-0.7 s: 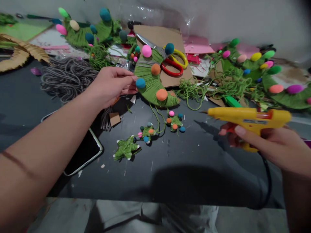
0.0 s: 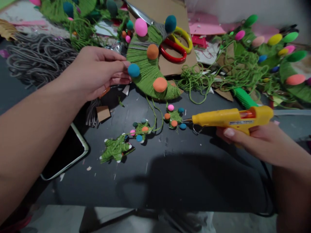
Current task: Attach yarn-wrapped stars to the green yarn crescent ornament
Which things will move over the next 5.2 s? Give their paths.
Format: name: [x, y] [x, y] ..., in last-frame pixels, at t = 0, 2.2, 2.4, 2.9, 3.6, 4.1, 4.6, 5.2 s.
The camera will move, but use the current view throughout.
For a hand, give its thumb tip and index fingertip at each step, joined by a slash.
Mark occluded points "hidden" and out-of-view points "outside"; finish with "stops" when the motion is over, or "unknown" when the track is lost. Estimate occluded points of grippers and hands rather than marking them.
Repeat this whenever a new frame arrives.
yellow hot glue gun: [239, 120] [282, 129] stops
small blue ball: [183, 126] [183, 126] [183, 126] [188, 126] [184, 120] stops
right hand: [220, 134]/[219, 135] [222, 168]/[226, 165] [178, 131]/[191, 129] [188, 131]/[190, 129] [186, 124]/[182, 119] [189, 123]/[187, 116] [188, 126]/[186, 115] [187, 122]/[184, 119]

